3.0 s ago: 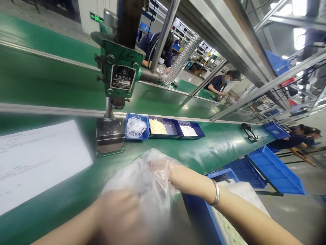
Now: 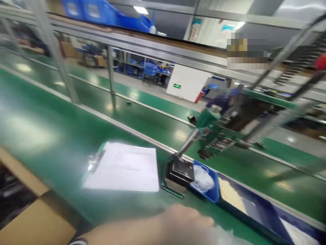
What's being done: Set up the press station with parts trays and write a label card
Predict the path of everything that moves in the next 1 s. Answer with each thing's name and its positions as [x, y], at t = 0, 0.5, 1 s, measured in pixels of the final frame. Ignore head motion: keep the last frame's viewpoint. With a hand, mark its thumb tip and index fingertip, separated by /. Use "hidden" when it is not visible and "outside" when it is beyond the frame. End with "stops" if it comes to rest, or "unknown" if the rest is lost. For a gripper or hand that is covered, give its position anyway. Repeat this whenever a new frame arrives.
clear plastic bag with green label: [224, 237] outside outside
left hand: [204, 237]/[207, 221] [189, 208]/[205, 201] [179, 211]/[193, 205]

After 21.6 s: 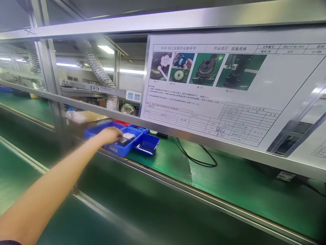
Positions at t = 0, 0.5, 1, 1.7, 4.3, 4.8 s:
left hand: [121, 139]/[121, 141] [112, 137]/[115, 138] outside outside unknown

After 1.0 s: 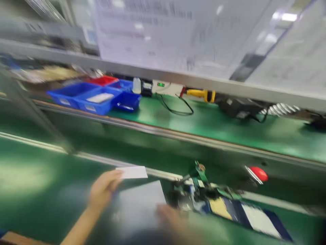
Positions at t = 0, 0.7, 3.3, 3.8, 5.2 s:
white label card: [132, 172] [184, 244] [195, 240] stops
blue pen: hidden [148, 235] outside [261, 235] [237, 235]
left hand: [118, 179]/[122, 177] [151, 241]/outside outside outside outside/[211, 231]

